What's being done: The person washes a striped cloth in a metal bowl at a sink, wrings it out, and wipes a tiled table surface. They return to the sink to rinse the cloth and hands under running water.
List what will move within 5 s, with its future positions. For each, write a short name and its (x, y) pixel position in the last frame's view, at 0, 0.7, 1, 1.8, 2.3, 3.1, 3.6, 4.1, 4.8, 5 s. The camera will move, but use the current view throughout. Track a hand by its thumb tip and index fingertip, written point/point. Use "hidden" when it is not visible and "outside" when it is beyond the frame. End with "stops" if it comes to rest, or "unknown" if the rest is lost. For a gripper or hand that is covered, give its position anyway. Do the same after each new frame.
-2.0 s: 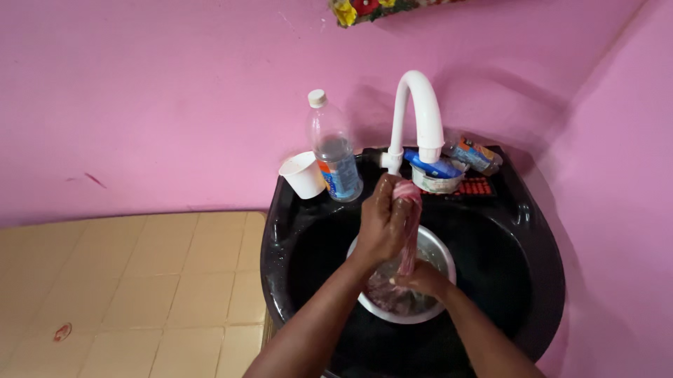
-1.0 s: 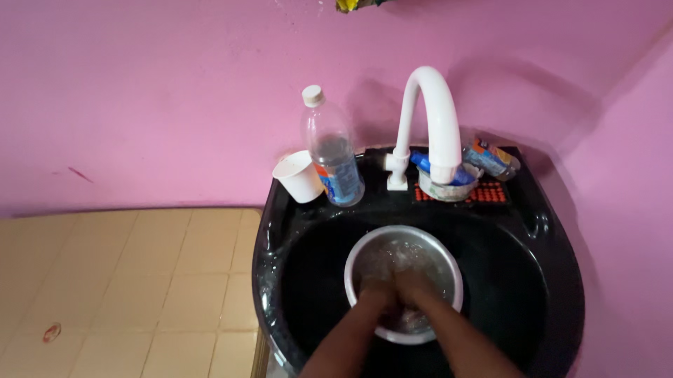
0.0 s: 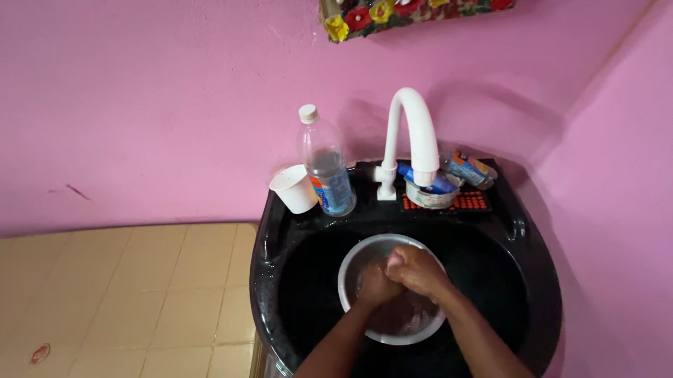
pink striped cloth: (395, 262) (385, 257) (394, 282) (404, 252) (414, 224) (408, 239) (402, 251) (394, 224) (379, 279) (382, 276)
left hand: (410, 276)/(404, 264) (393, 281)/(372, 254) (391, 315)/(391, 272) (399, 297)/(391, 263) (410, 271)/(405, 267) (413, 239)/(402, 215) (378, 277)/(365, 246) (395, 275)/(391, 275) (371, 237)/(393, 250) (386, 247)/(398, 256)
right hand: (393, 273)/(393, 268) (389, 259)/(391, 247) (400, 288)/(390, 271) (397, 278)/(391, 270) (438, 189)/(430, 193) (388, 277)/(390, 264) (417, 249)/(406, 232) (406, 224)/(403, 202) (379, 288)/(374, 277) (394, 270)/(389, 262)

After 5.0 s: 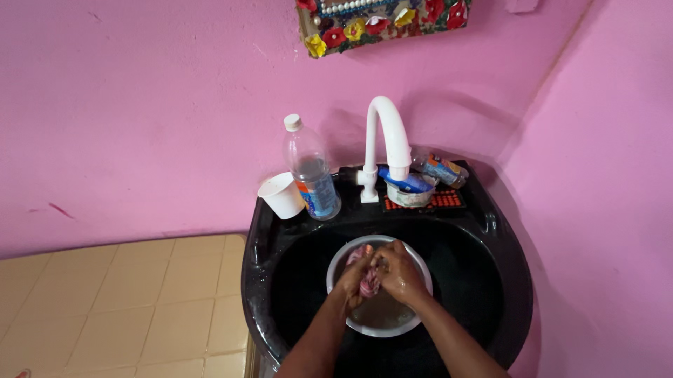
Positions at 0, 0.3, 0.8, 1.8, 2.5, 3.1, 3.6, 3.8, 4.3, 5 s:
pink striped cloth: (368, 277) (377, 277) (380, 285) (379, 279) (384, 266) (380, 270) (375, 275) (385, 288) (385, 269) (378, 266)
left hand: (371, 249)/(383, 257) (387, 279)/(391, 274) (386, 290)/(395, 289) (395, 275)/(399, 277) (401, 280)/(385, 254) (396, 286)/(369, 250) (393, 287)/(394, 285) (402, 293)/(401, 300) (403, 284)/(394, 275) (401, 281)/(362, 261)
right hand: (379, 271)/(374, 263) (392, 249)/(383, 239) (388, 236)/(392, 240) (373, 259)/(362, 249) (378, 240)/(376, 251) (385, 245)/(384, 250) (374, 256)/(367, 233) (374, 264)/(356, 248) (371, 240)/(367, 244) (382, 248)/(376, 246)

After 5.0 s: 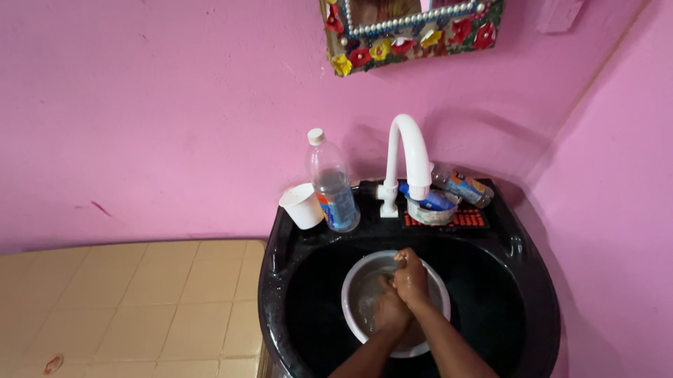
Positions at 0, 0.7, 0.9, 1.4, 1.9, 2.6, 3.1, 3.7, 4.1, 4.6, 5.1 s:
pink striped cloth: (398, 281) (390, 279) (387, 282) (399, 300) hidden hidden hidden (408, 302) (401, 288) hidden hidden
left hand: (421, 298)/(382, 275) (408, 295)/(394, 289) (398, 288)/(405, 293) (411, 319)/(408, 306) (413, 287)/(391, 273) (411, 289)/(371, 270) (408, 292)/(375, 273) (418, 303)/(428, 312) (416, 300)/(408, 292) (417, 284)/(384, 272) (412, 286)/(376, 274)
right hand: (402, 263)/(397, 260) (386, 264)/(387, 259) (393, 255)/(383, 241) (374, 269)/(372, 276) (384, 250)/(380, 255) (388, 252)/(386, 250) (386, 252)/(391, 254) (393, 275)/(378, 268) (382, 263)/(376, 265) (391, 253)/(384, 255) (392, 256)/(386, 254)

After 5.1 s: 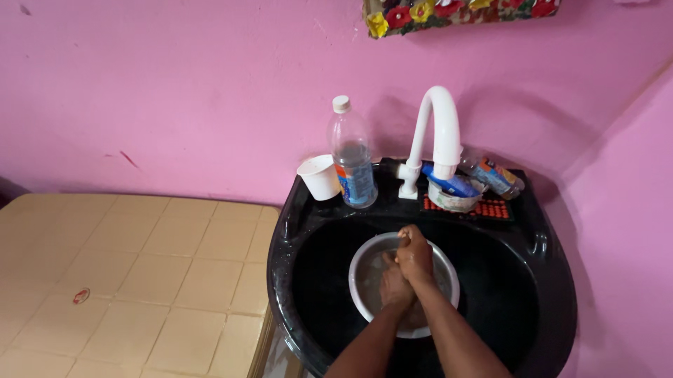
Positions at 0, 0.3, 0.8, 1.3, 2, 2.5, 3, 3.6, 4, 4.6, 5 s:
pink striped cloth: hidden hidden (398, 266) (410, 275) hidden hidden (354, 231) (265, 244) (201, 275) (117, 361) outside
left hand: (423, 269)/(387, 252) (423, 274)/(387, 254) (418, 270)/(401, 261) (427, 292)/(422, 294) (417, 272)/(406, 272) (415, 270)/(393, 265) (375, 230)/(363, 237) (256, 248)/(259, 251) (150, 327)/(154, 324) outside outside
right hand: (406, 237)/(400, 234) (405, 238)/(401, 235) (387, 237)/(398, 233) (386, 248)/(382, 248) (393, 233)/(392, 229) (395, 237)/(398, 229) (362, 210)/(360, 198) (275, 250)/(277, 229) (250, 232)/(250, 226) (121, 315)/(103, 309) outside

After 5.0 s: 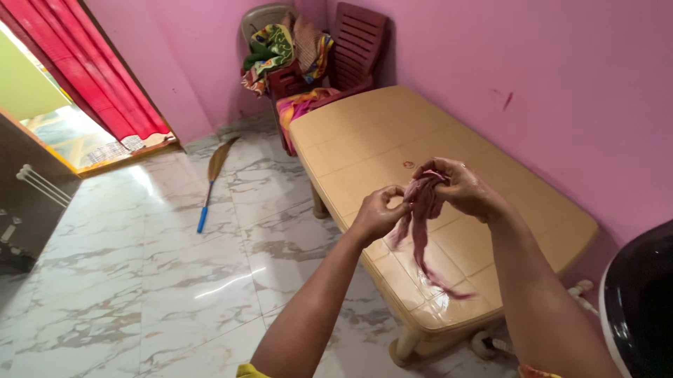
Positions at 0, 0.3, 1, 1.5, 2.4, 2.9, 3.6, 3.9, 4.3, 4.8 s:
pink striped cloth: (423, 210) (395, 180) (392, 97) (398, 105) (413, 107) (424, 109) (469, 100) (453, 113) (458, 121) (482, 107)
left hand: (410, 204)/(406, 192) (395, 165)/(393, 166) (409, 105)/(413, 112) (385, 81)/(396, 90) (421, 84)/(431, 82) (435, 77)/(438, 75) (470, 77)/(481, 60) (472, 88)/(487, 73) (469, 92)/(471, 94) (479, 66)/(480, 64)
right hand: (436, 190)/(416, 176) (432, 151)/(441, 157) (403, 81)/(392, 88) (394, 81)/(392, 88) (416, 93)/(426, 95) (457, 77)/(454, 79) (498, 117)/(492, 125) (489, 110)/(477, 115) (505, 112)/(504, 110) (547, 91)/(548, 85)

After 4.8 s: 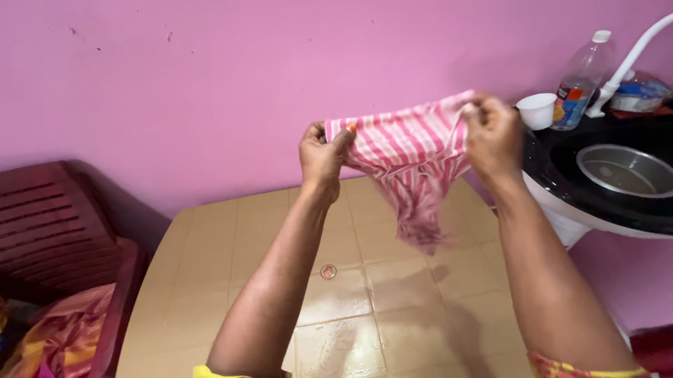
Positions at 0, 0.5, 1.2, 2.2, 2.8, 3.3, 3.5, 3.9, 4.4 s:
pink striped cloth: (410, 160) (384, 181) (387, 231) (340, 208) (442, 177) (360, 226) (424, 243) (410, 269) (408, 279)
left hand: (351, 128)/(343, 125) (335, 139)/(329, 145) (341, 247)/(329, 235) (357, 239)/(334, 227) (354, 233)/(338, 220) (352, 238)/(333, 219) (350, 270)/(340, 244) (350, 288)/(341, 261) (349, 329)/(336, 304)
right hand: (468, 106)/(459, 102) (469, 136)/(468, 132) (399, 236)/(406, 218) (324, 215)/(319, 205) (435, 182)/(443, 168) (348, 249)/(347, 229) (418, 255)/(430, 239) (392, 276)/(399, 259) (406, 294)/(413, 273)

